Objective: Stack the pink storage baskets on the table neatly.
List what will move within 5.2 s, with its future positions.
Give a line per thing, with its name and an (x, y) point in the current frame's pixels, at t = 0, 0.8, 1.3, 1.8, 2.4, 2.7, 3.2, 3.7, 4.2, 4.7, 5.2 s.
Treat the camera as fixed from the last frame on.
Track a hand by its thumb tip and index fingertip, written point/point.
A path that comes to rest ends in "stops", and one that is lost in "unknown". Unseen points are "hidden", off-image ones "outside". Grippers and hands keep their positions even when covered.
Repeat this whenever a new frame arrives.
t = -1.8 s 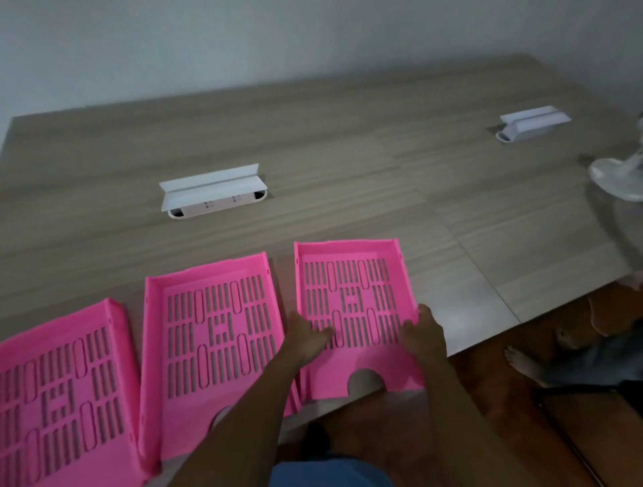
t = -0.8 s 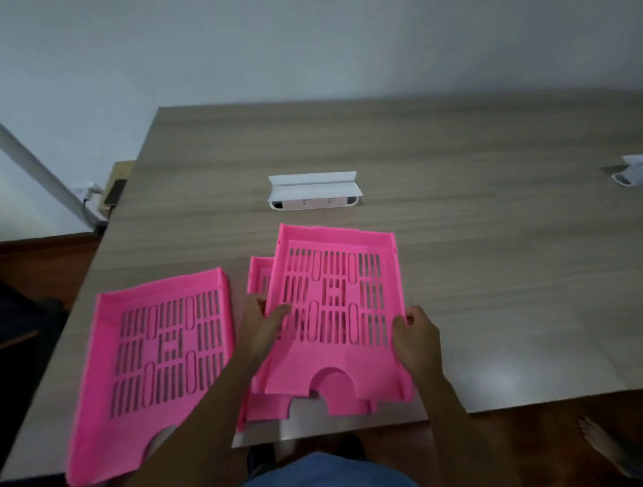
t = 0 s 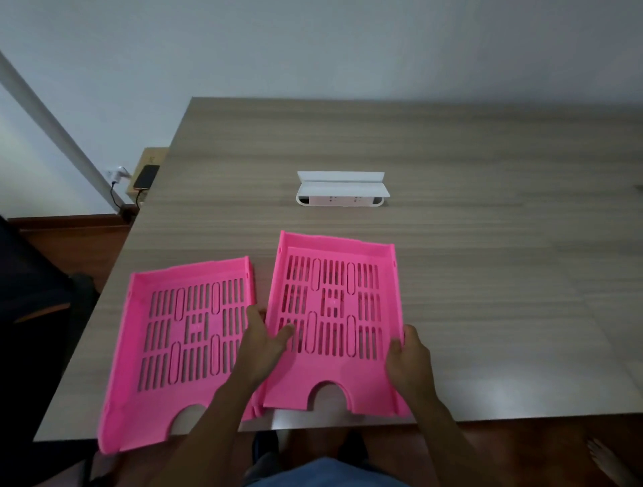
pink slotted plastic tray: (334, 318) (332, 311) (341, 302) (341, 302) (341, 302) (341, 302) (341, 302) (341, 302) (341, 302) (341, 302) (346, 299)
pink slotted plastic tray: (330, 325) (330, 325) (330, 325) (330, 325) (330, 325) (330, 325) hidden hidden hidden hidden (342, 311)
pink slotted plastic tray: (187, 343) (187, 343) (187, 343) (195, 343) (201, 272) (301, 282) (339, 302) (344, 300) (342, 300) stops
left hand: (292, 325)/(276, 312) (298, 323)/(267, 291) (207, 318)/(185, 293) (132, 364)/(122, 355) (123, 284)/(121, 271) (236, 290)/(225, 281) (285, 307)/(272, 302) (290, 308)/(279, 300) (288, 301)/(279, 293) (285, 291)/(279, 282) (291, 297)/(304, 303)
right hand: (398, 338)/(393, 334) (392, 311)/(390, 295) (246, 300)/(255, 274) (222, 337)/(249, 314) (244, 268)/(260, 244) (355, 277)/(354, 262) (400, 290)/(391, 281) (408, 286)/(395, 276) (405, 287)/(394, 278) (403, 290)/(398, 280) (399, 286)/(379, 295)

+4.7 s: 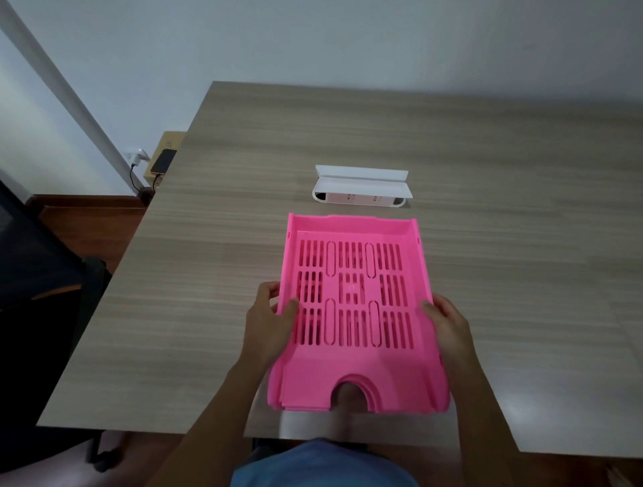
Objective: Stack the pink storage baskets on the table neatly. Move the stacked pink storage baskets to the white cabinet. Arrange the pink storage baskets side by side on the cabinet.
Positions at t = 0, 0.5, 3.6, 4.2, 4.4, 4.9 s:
left hand: (293, 297)/(288, 286) (299, 305)/(313, 312) unknown
right hand: (422, 306)/(417, 294) (418, 302)/(394, 308) unknown

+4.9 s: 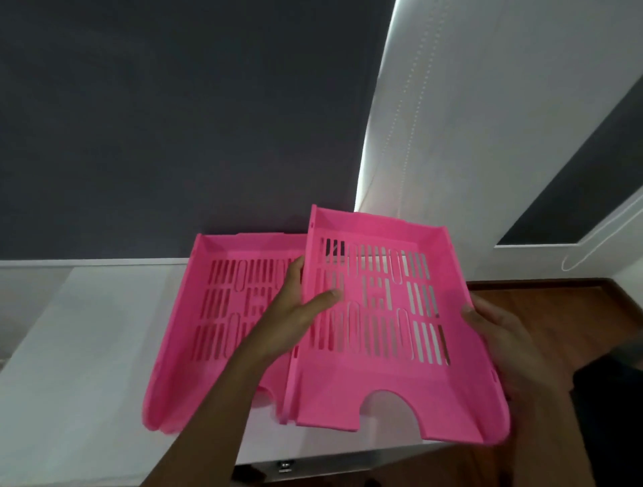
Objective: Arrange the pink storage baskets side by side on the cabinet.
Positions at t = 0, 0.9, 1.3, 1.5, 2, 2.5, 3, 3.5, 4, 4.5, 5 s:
pink slotted plastic tray: (236, 316) (236, 316) (236, 316) (236, 316) (236, 316) (236, 316) (236, 316) (257, 321) (195, 325) (94, 357) (116, 361)
pink slotted plastic tray: (382, 316) (413, 341) (413, 339) (407, 335) (391, 324) stops
left hand: (344, 289)/(316, 250) (386, 321)/(347, 303) (385, 320)/(346, 301) (386, 306)/(344, 284) (377, 311)/(343, 282) (377, 288)/(353, 259) (248, 277)/(232, 256) (196, 299)/(201, 293) (105, 297)/(117, 294) outside (25, 335)/(12, 337)
right hand: (462, 306)/(445, 295) (477, 329)/(460, 314) (476, 324)/(459, 309) (469, 324)/(454, 308) (450, 314)/(440, 297) (444, 278)/(436, 265) (367, 279)/(362, 265) (321, 291)/(316, 272) (255, 298)/(251, 275) (129, 329)/(147, 292) (120, 336)/(150, 300)

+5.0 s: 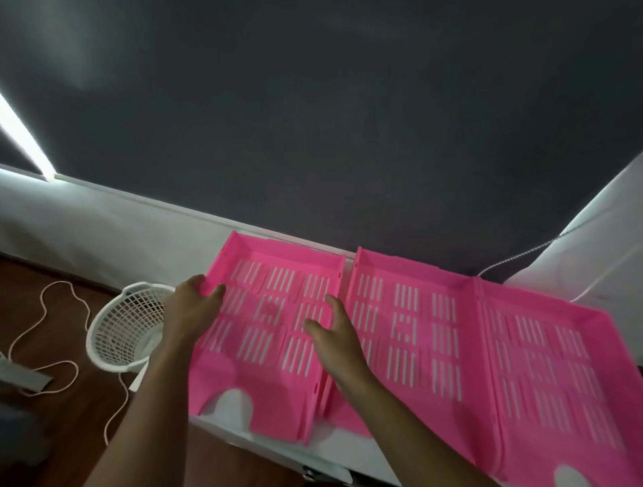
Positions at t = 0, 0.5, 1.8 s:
left hand: (224, 286)/(209, 282) (300, 293)/(282, 277) (345, 319)/(342, 277)
right hand: (307, 317)/(326, 288) (359, 311)/(365, 284) (483, 375)/(498, 349)

